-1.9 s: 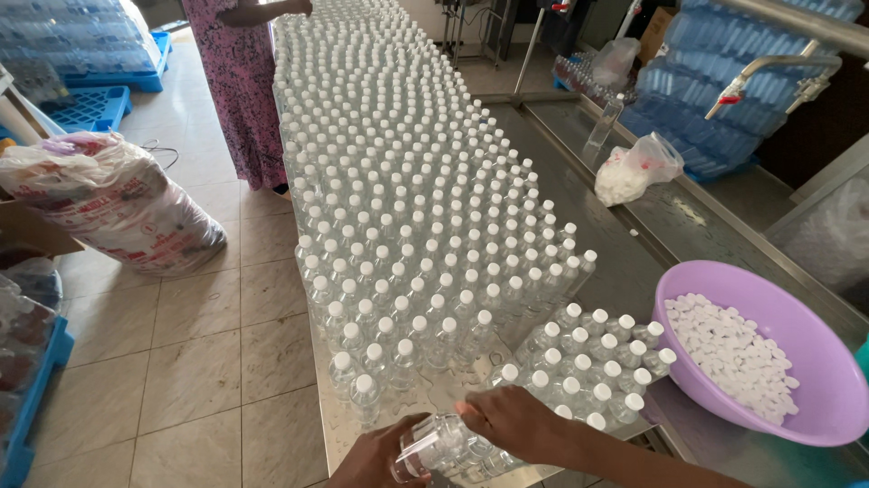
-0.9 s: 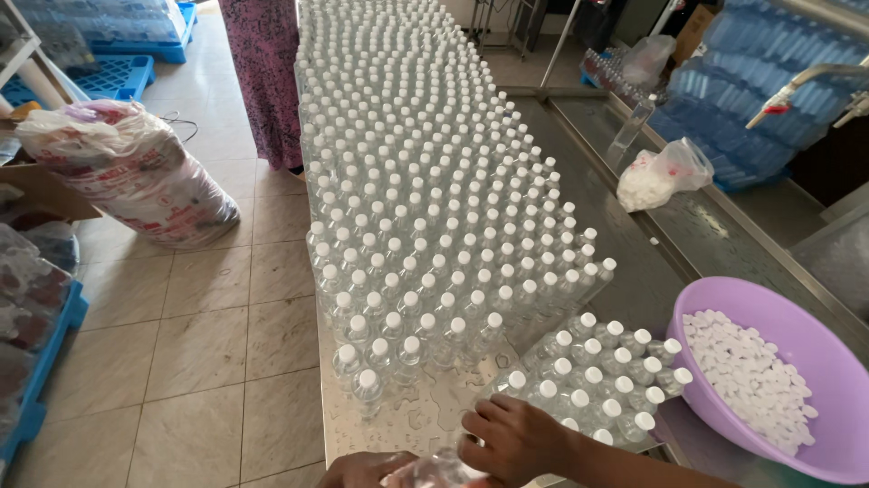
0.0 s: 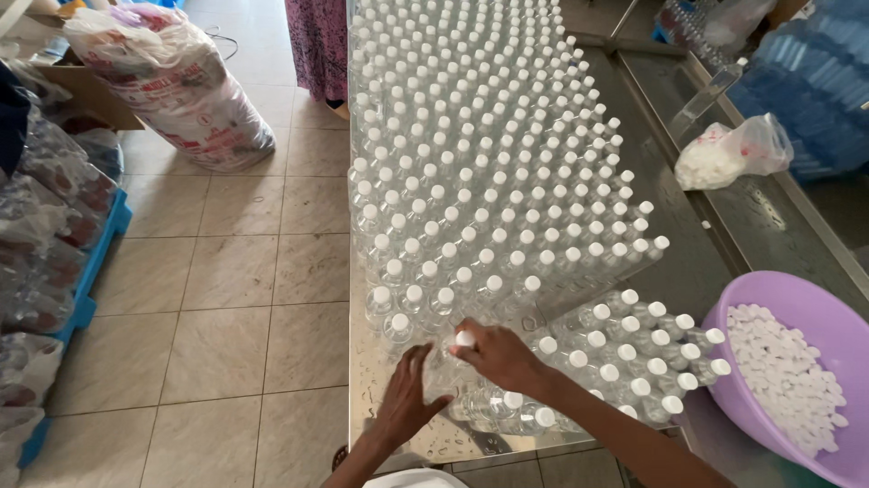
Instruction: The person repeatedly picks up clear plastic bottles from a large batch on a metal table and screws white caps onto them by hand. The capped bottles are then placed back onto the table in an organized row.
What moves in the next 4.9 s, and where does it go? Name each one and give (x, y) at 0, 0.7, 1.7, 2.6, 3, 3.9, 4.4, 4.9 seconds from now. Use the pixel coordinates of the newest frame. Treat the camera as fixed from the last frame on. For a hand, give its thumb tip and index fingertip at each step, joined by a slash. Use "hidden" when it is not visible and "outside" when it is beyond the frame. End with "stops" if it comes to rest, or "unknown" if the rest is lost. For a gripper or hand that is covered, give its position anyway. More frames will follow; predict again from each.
clear plastic bottle with white cap: (448, 361) (428, 335) stops
clear plastic bottle with white cap: (494, 405) (482, 401) (467, 366) (474, 378) (457, 384) (445, 390) (439, 454) (470, 341)
left hand: (452, 396)/(431, 346) (482, 437)/(471, 381) (476, 382)/(444, 363) (461, 409)/(455, 361) (452, 415)/(441, 364) (433, 428)/(439, 384) (405, 474)/(429, 456) (438, 359)/(447, 325)
right hand: (454, 346)/(458, 336) (496, 403)/(489, 378) (560, 363)/(553, 348) (504, 355)/(527, 374) (494, 387)/(483, 354) (471, 358)/(504, 379) (471, 466)/(493, 427) (502, 317)/(523, 338)

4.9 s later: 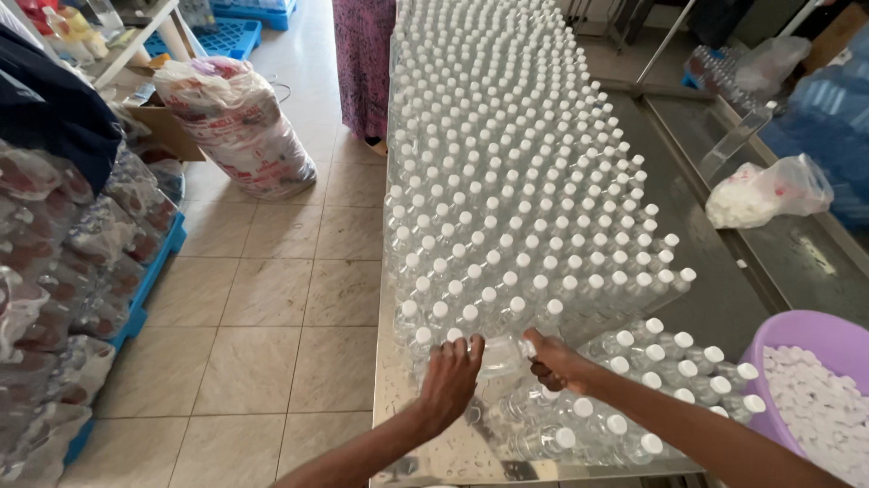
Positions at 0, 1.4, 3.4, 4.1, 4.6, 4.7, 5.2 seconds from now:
clear plastic bottle with white cap: (492, 358) (467, 384) (473, 368) stops
clear plastic bottle with white cap: (540, 442) (540, 442) (511, 438) (467, 434) (447, 445) (451, 439) (492, 444)
left hand: (460, 376)/(470, 343) (467, 415)/(457, 387) (516, 437)/(513, 426) (466, 450)/(468, 414) (443, 465)/(449, 433) (447, 454)/(452, 436) (474, 473)/(498, 433)
right hand: (523, 337)/(543, 358) (458, 371)/(467, 356) (498, 454)/(502, 442) (482, 412)/(512, 426) (461, 456)/(478, 429) (464, 429)/(490, 420) (512, 428)/(534, 429)

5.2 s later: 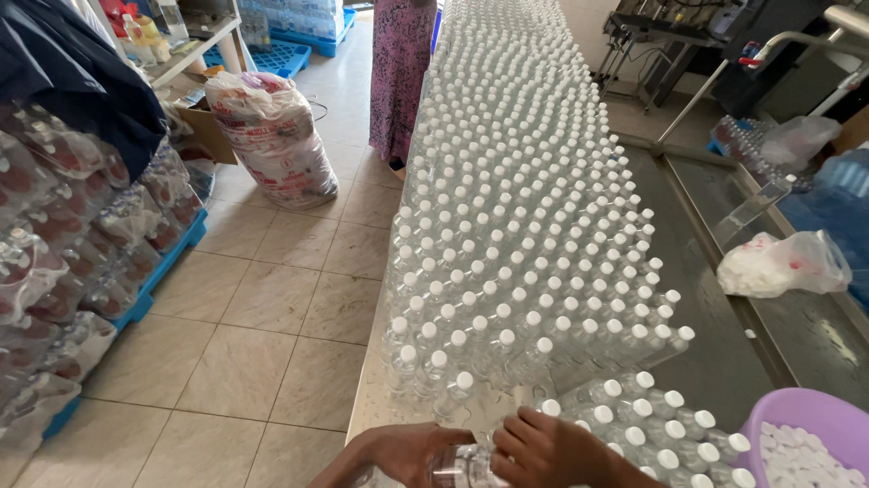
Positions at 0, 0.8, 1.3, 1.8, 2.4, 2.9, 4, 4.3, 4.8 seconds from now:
clear plastic bottle with white cap: (464, 466) (493, 451) (486, 360) (483, 369) (506, 383) (485, 366) stops
clear plastic bottle with white cap: hidden hidden (518, 435) (518, 435) (518, 435) (514, 440) (501, 406) (508, 406) (512, 432)
left hand: outside/(474, 461) (477, 478)/(493, 465) (471, 380)/(474, 332) (509, 400)/(475, 344) (466, 440)/(468, 434) (531, 478)/(509, 414) (510, 430)/(476, 403) (517, 433)/(487, 404) (500, 472)/(499, 409)
right hand: (487, 454)/(509, 459) (524, 451)/(535, 434) (508, 321)/(534, 348) (483, 366)/(483, 348) (507, 372)/(517, 360) (495, 369)/(499, 337) (577, 422)/(565, 417) (574, 419)/(563, 413) (553, 436)/(538, 413)

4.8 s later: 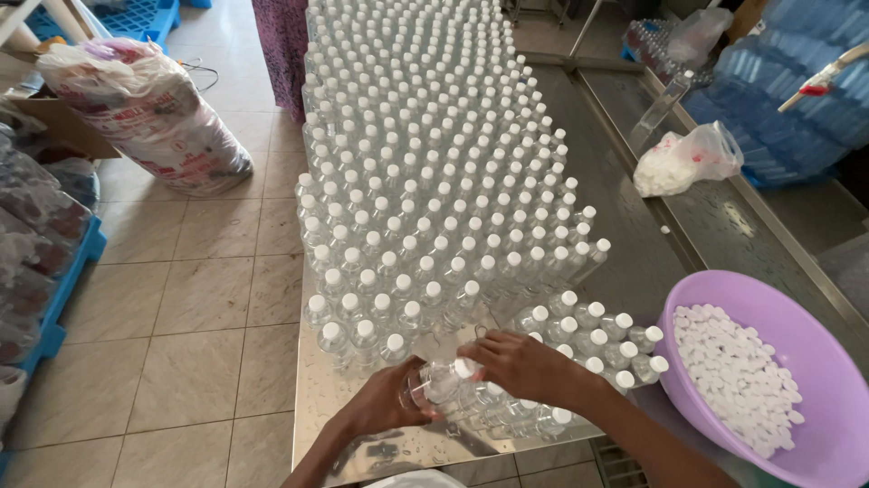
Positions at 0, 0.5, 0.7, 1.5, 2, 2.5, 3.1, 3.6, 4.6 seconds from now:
clear plastic bottle with white cap: (437, 384) (421, 380) (423, 409) (460, 359) (463, 290) (467, 309) (440, 334) stops
clear plastic bottle with white cap: (483, 393) (483, 393) (483, 393) (483, 393) (483, 393) (483, 393) (483, 393) (484, 394) (462, 332)
left hand: (435, 422)/(429, 361) (424, 415)/(414, 362) (407, 443)/(419, 390) (455, 396)/(459, 336) (447, 271)/(465, 270) (484, 353)/(461, 285) (462, 434)/(461, 384) (489, 423)/(470, 375) (466, 347)/(466, 334)
right hand: (480, 376)/(462, 358) (457, 388)/(453, 338) (458, 423)/(467, 394) (503, 323)/(529, 354) (484, 300)/(506, 325) (482, 286)/(484, 278) (439, 318)/(441, 308) (485, 324)/(480, 309) (534, 375)/(521, 372)

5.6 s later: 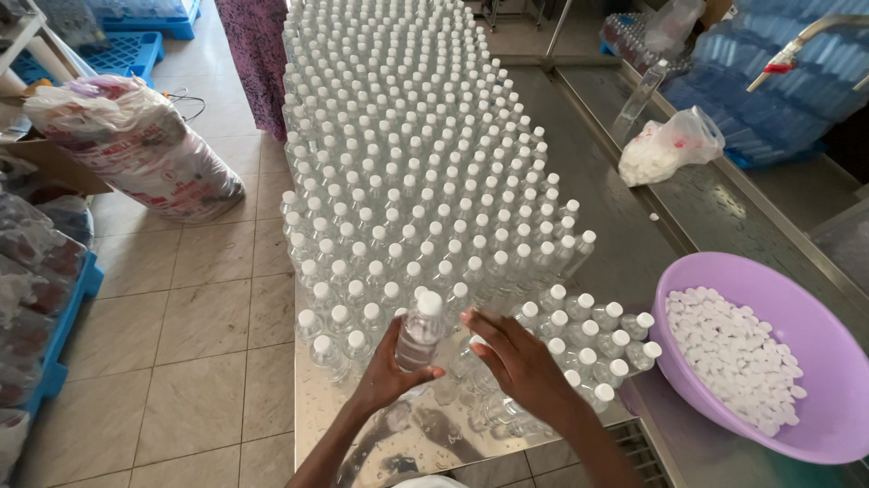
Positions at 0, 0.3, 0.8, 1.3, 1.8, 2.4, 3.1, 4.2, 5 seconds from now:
clear plastic bottle with white cap: (418, 336) (419, 394) (417, 387) (419, 397) (408, 427) (430, 385) (466, 289) (482, 299) (482, 299)
clear plastic bottle with white cap: (467, 354) (467, 354) (467, 354) (467, 354) (467, 354) (467, 354) (467, 354) (451, 379) (461, 359)
left hand: (442, 373)/(424, 319) (417, 431)/(429, 371) (412, 417)/(414, 354) (411, 426)/(415, 365) (390, 465)/(417, 416) (418, 429)/(422, 359) (479, 342)/(439, 266) (470, 393)/(450, 357) (466, 391)/(450, 350)
right hand: (474, 350)/(464, 322) (454, 391)/(441, 368) (447, 348)/(434, 361) (451, 374)/(437, 378) (447, 434)/(454, 407) (456, 338)/(484, 366) (478, 262)/(482, 254) (487, 341)/(478, 327) (513, 343)/(505, 326)

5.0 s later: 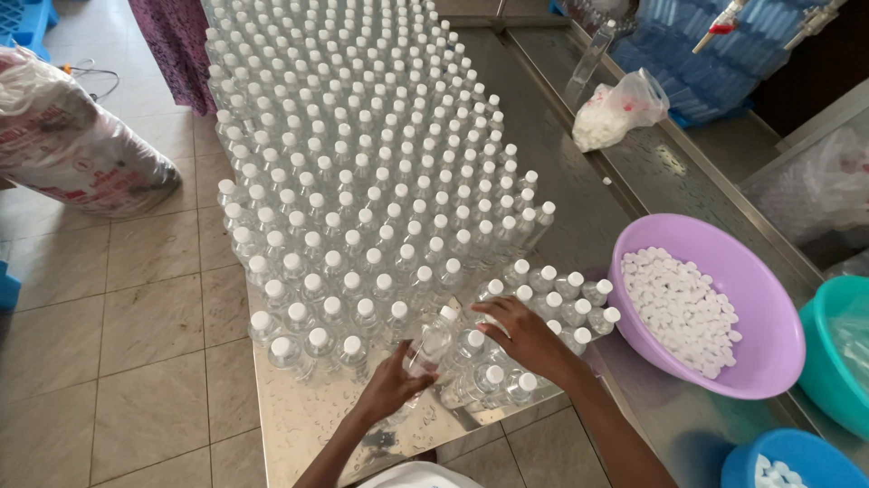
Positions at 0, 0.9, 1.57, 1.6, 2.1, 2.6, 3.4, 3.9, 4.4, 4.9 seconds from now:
clear plastic bottle with white cap: (429, 346) (401, 405) (392, 444) (393, 442) (407, 339) (405, 370) (384, 350) stops
clear plastic bottle with white cap: (464, 351) hidden hidden hidden hidden hidden (448, 365) (442, 350) (431, 345) (433, 356)
left hand: (437, 378)/(417, 337) (385, 445)/(413, 397) (361, 469)/(402, 450) (361, 468)/(400, 450) (381, 358)/(393, 314) (398, 423)/(392, 405) (447, 388)/(435, 352) (462, 387)/(438, 336) (439, 381)/(419, 353) (441, 398)/(427, 345)
right hand: (481, 327)/(472, 310) (440, 401)/(439, 376) (439, 470)/(449, 419) (439, 469)/(456, 418) (428, 301)/(433, 306) (400, 359)/(408, 344) (461, 346)/(463, 334) (458, 333)/(466, 323) (517, 333)/(513, 320) (467, 337)/(448, 318)

